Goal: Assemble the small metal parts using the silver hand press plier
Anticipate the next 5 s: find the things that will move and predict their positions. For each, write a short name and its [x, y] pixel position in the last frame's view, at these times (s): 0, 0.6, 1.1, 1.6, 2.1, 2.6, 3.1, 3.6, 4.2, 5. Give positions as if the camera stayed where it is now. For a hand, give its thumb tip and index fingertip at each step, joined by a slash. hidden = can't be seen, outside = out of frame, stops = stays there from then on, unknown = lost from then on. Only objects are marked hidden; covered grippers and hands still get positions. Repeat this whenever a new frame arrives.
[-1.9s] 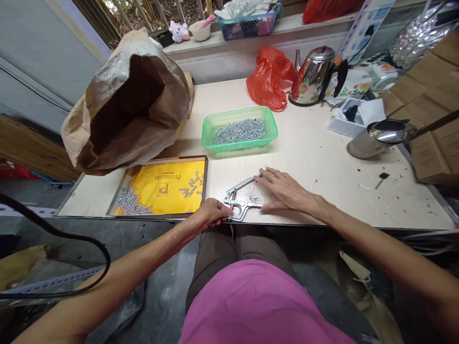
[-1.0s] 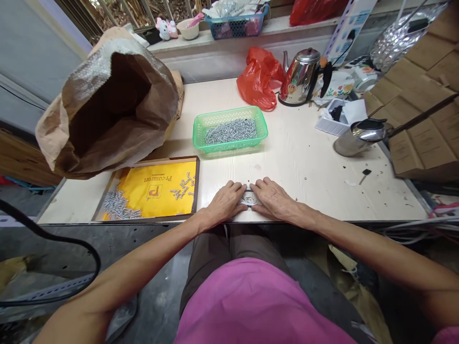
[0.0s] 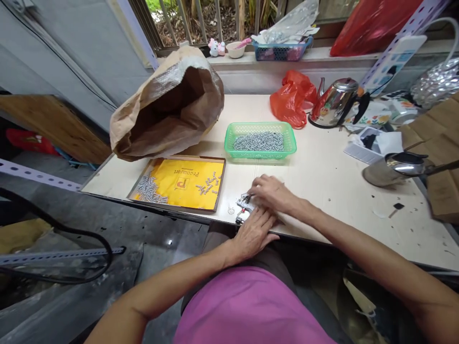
silver hand press plier: [249, 207] [252, 211] [252, 211] [257, 205] [260, 204] [258, 204] [258, 204] [269, 205] [270, 207] [250, 205]
small metal pin: hidden hidden hidden [240, 205] [247, 212] [247, 211] [246, 212] hidden hidden hidden
left hand: [281, 241]/[283, 223] [151, 183]/[157, 183] [157, 173]/[153, 180] [241, 207]/[237, 210] [249, 212]/[242, 218] [250, 216]/[240, 219] [251, 215]/[240, 219] [264, 217]/[268, 199] [269, 213]/[267, 207] [287, 240]/[287, 229]
right hand: [255, 197]/[251, 195] [247, 167]/[245, 164] [267, 199]/[263, 197] [275, 216]/[271, 217] [278, 214]/[277, 219] [275, 217]/[273, 193] [274, 216]/[275, 195] [276, 215]/[276, 202] [275, 212]/[277, 210] [249, 207]/[248, 209]

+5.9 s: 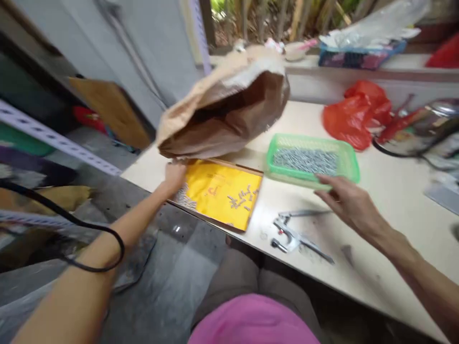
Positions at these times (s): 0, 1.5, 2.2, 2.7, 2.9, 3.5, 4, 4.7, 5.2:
silver hand press plier: [296, 234] [307, 236] [301, 233] [314, 235] [314, 233] [299, 231] [294, 246] [297, 249] [300, 239]
left hand: [185, 170]/[186, 173] [299, 252]/[285, 252] [300, 247]/[287, 248] [318, 244]/[314, 230] [321, 240]/[311, 234] [337, 287]/[343, 270] [228, 230]/[231, 225] [183, 176]/[183, 181] [253, 212]/[249, 215]
right hand: [321, 196]/[317, 182] [330, 257]/[325, 247] [321, 249]/[319, 226] [322, 244]/[323, 232] [320, 237]/[323, 237] [320, 220]/[315, 219] [278, 247]/[275, 250] [315, 199]/[312, 181] [320, 260]/[309, 248]

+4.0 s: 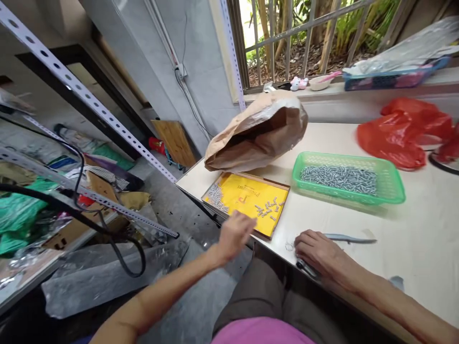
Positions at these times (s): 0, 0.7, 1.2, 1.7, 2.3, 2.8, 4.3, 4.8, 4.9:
silver hand press plier: [320, 254] [323, 256] [326, 247] [332, 248] [331, 247] [328, 245] [325, 244] stops
small metal pin: hidden hidden [280, 211] [315, 246] [309, 248] [311, 249] hidden hidden hidden
left hand: [253, 225]/[256, 223] [219, 182]/[220, 186] [276, 212]/[273, 215] [314, 248]/[310, 252] [312, 253]/[302, 255] [316, 255]/[300, 254] [353, 286]/[363, 276] [365, 319]/[363, 293] [365, 326]/[360, 295]
right hand: [302, 251]/[299, 255] [342, 208]/[339, 190] [350, 272]/[338, 259] [356, 272]/[341, 261] [358, 276]/[342, 261] [345, 272]/[348, 231] [360, 250]/[358, 246] [304, 252]/[305, 253] [294, 252]/[295, 255]

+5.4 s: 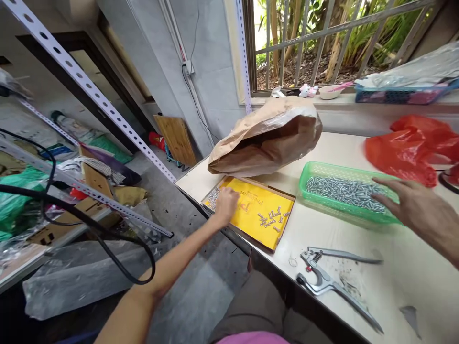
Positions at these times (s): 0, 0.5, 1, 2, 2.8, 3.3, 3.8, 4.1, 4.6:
silver hand press plier: [328, 275] [328, 275] [328, 265] [336, 263] [331, 260] [331, 260] [347, 265] [345, 265] [333, 259]
small metal pin: hidden hidden [261, 217] [328, 272] [325, 274] [327, 270] hidden hidden hidden
left hand: [240, 198]/[241, 201] [225, 193]/[226, 192] [261, 218]/[259, 219] [336, 280]/[319, 278] [331, 280]/[319, 279] [330, 272]/[320, 271] [355, 281]/[358, 258] [361, 278]/[353, 266] [388, 336]/[392, 311]
right hand: [376, 194]/[372, 180] [358, 282]/[346, 266] [352, 293]/[342, 283] [369, 289]/[357, 280] [362, 294]/[355, 243] [363, 291]/[364, 263] [372, 291]/[375, 270] [372, 280]/[372, 278] [378, 257]/[375, 255]

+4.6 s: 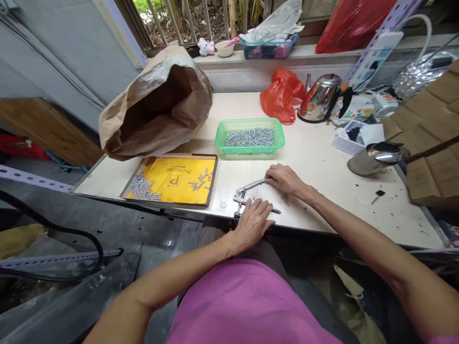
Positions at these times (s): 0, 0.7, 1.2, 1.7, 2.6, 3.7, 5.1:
silver hand press plier: [250, 196] [251, 207] [251, 207] [250, 198] [249, 198] [257, 196] [245, 202]
small metal pin: hidden hidden hidden [232, 199] [239, 207] hidden hidden
left hand: [273, 221]/[274, 207] [153, 189]/[157, 191] [147, 182]/[147, 186] [232, 201]/[230, 203] [243, 209]/[233, 213] [256, 206]/[258, 190] [272, 251]/[273, 233]
right hand: [267, 180]/[267, 180] [234, 186]/[231, 186] [253, 171]/[248, 169] [263, 208]/[257, 205] [264, 209]/[258, 198] [264, 207]/[262, 190] [236, 206]/[237, 208]

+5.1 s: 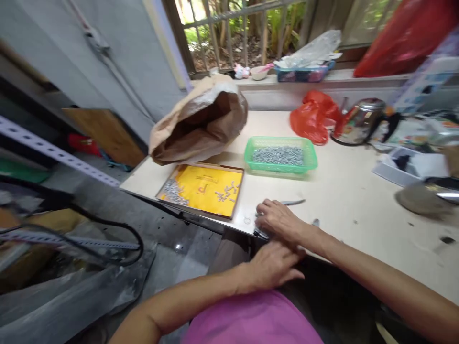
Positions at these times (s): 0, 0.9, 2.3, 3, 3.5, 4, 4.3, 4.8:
silver hand press plier: [273, 219] [270, 217] [276, 215] [273, 216] [286, 218] [285, 219] [274, 212] [269, 217]
left hand: [301, 279]/[303, 259] [186, 184]/[186, 187] [266, 224]/[255, 227] [264, 223]/[255, 227] [281, 227]/[289, 209] [283, 222]/[281, 218] [283, 229]/[290, 225] [270, 263]/[274, 258]
right hand: [263, 221]/[263, 224] [283, 176]/[278, 167] [297, 233]/[293, 235] [288, 231]/[286, 203] [289, 230]/[286, 202] [288, 224]/[291, 222] [296, 212]/[294, 208] [255, 227]/[255, 230]

